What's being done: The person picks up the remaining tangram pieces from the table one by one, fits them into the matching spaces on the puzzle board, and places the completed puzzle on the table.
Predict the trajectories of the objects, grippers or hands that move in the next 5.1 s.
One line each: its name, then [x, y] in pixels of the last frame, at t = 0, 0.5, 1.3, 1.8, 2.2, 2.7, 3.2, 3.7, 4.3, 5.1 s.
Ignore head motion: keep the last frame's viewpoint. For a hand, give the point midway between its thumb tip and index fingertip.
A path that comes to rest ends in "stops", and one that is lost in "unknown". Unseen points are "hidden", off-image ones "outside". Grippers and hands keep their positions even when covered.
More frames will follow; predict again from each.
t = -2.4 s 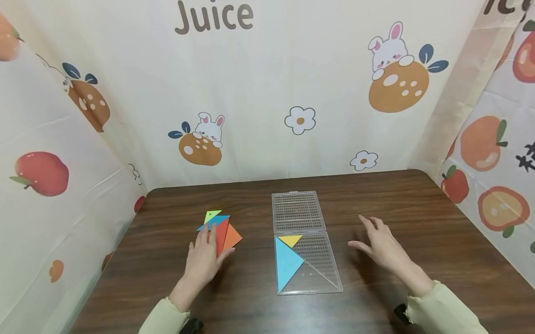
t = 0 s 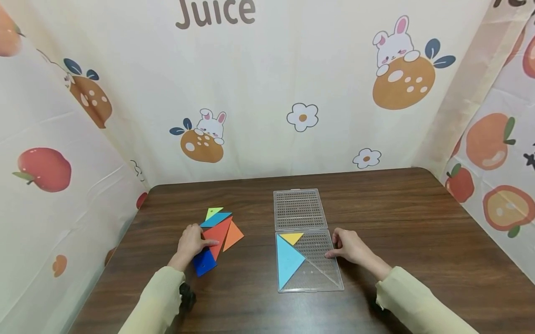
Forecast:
large red triangle tangram piece: [218, 235] [220, 232] [223, 230] [225, 229] [228, 230] [228, 231] [225, 232] [224, 232] [222, 232] [220, 234]
left hand: [209, 244] [210, 237] [220, 238] [221, 240] [220, 239] [221, 239] [216, 238] [214, 239] [216, 242] [210, 238]

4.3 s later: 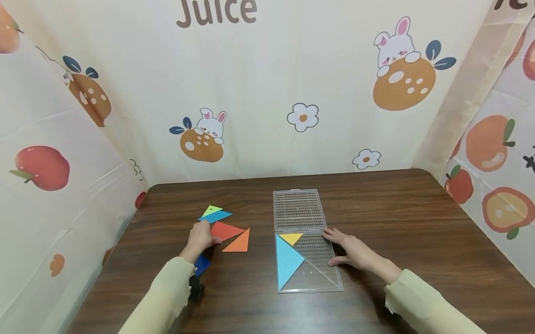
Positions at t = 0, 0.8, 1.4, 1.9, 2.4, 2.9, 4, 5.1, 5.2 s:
large red triangle tangram piece: [222, 232] [219, 234] [218, 234] [221, 234] [237, 240] [261, 251] [294, 270] [307, 279] [307, 279]
left hand: [215, 242] [209, 238] [207, 238] [209, 236] [225, 243] [249, 251] [284, 270] [297, 277] [298, 277]

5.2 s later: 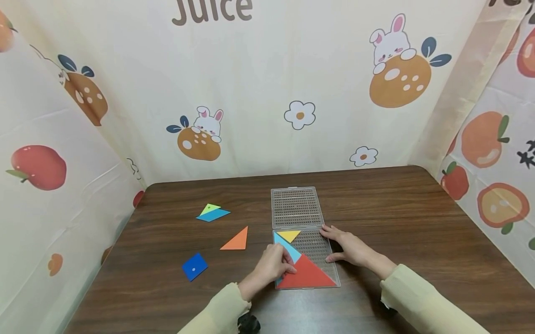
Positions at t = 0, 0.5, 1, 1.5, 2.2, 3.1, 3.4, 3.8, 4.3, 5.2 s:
left hand: [295, 274] [296, 273] [295, 274] [295, 275] [287, 274] [239, 234] [224, 228] [214, 223] [210, 221] [210, 226]

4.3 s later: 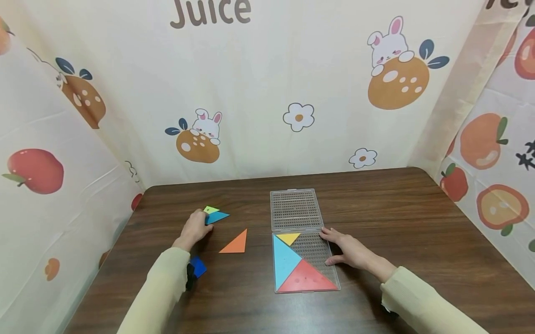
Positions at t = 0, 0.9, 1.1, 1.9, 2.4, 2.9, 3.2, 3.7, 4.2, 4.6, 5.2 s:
teal parallelogram tangram piece: [215, 217] [217, 218] [217, 218] [217, 215] [215, 217] [213, 217] [213, 218] [215, 218] [217, 214] [222, 212] [231, 216]
left hand: [209, 223] [209, 229] [210, 227] [206, 226] [204, 227] [205, 227] [206, 228] [207, 224] [208, 220] [213, 217] [224, 218]

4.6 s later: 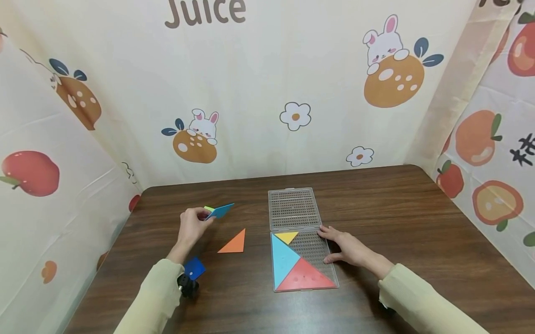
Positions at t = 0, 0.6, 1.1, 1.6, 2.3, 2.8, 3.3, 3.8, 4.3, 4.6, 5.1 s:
teal parallelogram tangram piece: [220, 212] [228, 216] [242, 219] [262, 227] [283, 234] [298, 240] [310, 246] [317, 252] [321, 258] stops
left hand: [211, 218] [222, 218] [236, 218] [256, 224] [278, 229] [294, 235] [305, 238] [313, 243] [317, 249] stops

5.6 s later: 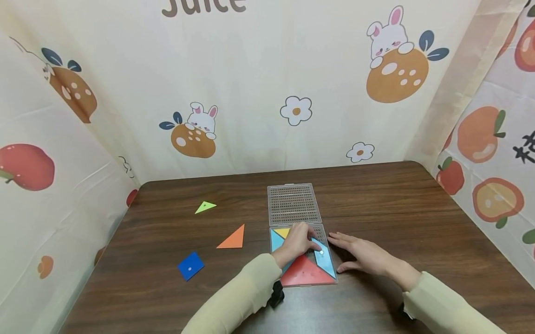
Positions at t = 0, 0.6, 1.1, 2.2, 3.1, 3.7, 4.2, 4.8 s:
dark blue square tangram piece: [191, 266] [191, 266] [191, 266] [191, 266] [191, 266] [191, 266] [191, 266] [201, 264]
left hand: [321, 245] [321, 246] [320, 244] [284, 234] [236, 245] [207, 262] [195, 272] [192, 273]
right hand: [334, 256] [334, 270] [329, 284] [326, 280] stops

